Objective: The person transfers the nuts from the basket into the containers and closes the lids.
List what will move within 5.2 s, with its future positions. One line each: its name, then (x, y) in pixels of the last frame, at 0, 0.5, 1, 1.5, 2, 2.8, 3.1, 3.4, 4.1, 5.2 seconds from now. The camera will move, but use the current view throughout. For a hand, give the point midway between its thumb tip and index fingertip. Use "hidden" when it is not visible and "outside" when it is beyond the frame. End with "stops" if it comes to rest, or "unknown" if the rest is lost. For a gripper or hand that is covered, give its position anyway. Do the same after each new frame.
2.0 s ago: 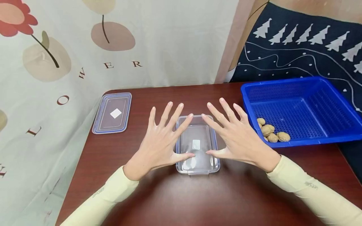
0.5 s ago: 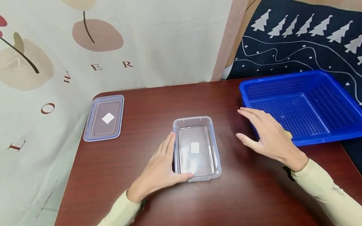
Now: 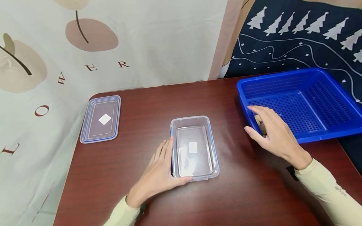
round tan walnut: (263, 128) (263, 128) (263, 128) (263, 128) (263, 128) (260, 125) (260, 126) (261, 123) (264, 113) (243, 116)
right hand: (242, 118) (253, 115) (258, 118) (256, 125) (261, 130) (253, 126) (253, 127) (254, 125) (259, 114) (239, 119)

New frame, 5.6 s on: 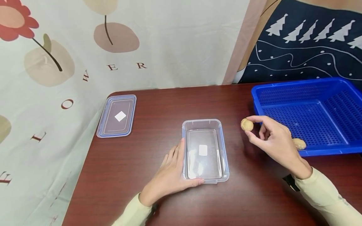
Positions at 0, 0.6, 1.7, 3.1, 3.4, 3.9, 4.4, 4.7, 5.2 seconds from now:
round tan walnut: (247, 124) (231, 133) (213, 144) (208, 153) stops
right hand: (243, 128) (227, 136) (207, 146) (245, 123) (256, 118) (263, 114) (265, 117) (264, 120) (266, 123)

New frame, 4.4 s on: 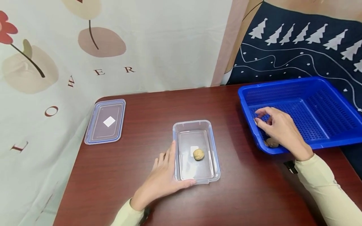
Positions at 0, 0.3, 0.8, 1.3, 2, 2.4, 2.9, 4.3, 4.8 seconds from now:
small pale walnut: (263, 125) (263, 125) (263, 125) (261, 127) (263, 129) (264, 124) (266, 118) (237, 123) (222, 131)
right hand: (252, 117) (251, 120) (253, 122) (258, 127) (257, 130) (258, 125) (262, 119) (233, 125) (220, 132)

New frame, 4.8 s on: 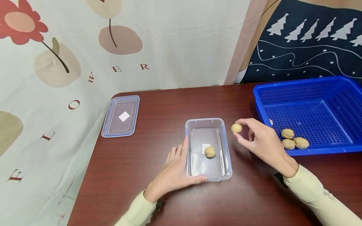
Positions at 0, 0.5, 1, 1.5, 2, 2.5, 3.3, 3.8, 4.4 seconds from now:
small pale walnut: (236, 128) (223, 133) (215, 135) (212, 141) stops
right hand: (233, 130) (219, 134) (210, 139) (209, 139) (212, 137) (224, 132) (249, 116) (263, 110) (264, 116)

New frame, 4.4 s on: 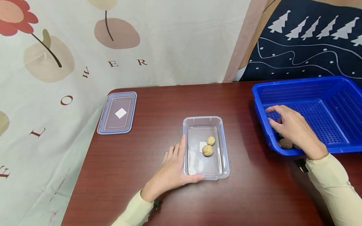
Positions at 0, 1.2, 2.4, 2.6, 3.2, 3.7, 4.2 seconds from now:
oval tan walnut: hidden (272, 126) (270, 111) (264, 112) (248, 116) (234, 123) (220, 131)
right hand: (262, 115) (265, 127) (264, 111) (259, 112) (242, 117) (229, 125) (214, 132)

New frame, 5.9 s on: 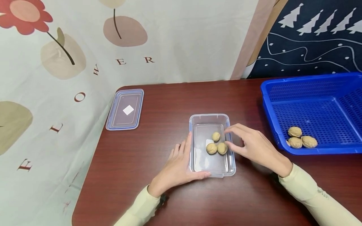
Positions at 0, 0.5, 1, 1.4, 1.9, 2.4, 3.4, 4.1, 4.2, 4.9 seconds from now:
ridged tan walnut: (295, 132) (295, 132) (295, 132) (295, 132) (295, 132) (295, 132) (295, 130) (296, 121) (295, 120) (287, 113)
right hand: (221, 138) (246, 120) (268, 115) (278, 116) (280, 121) (287, 124) (292, 130) (293, 121) (291, 120) (282, 114)

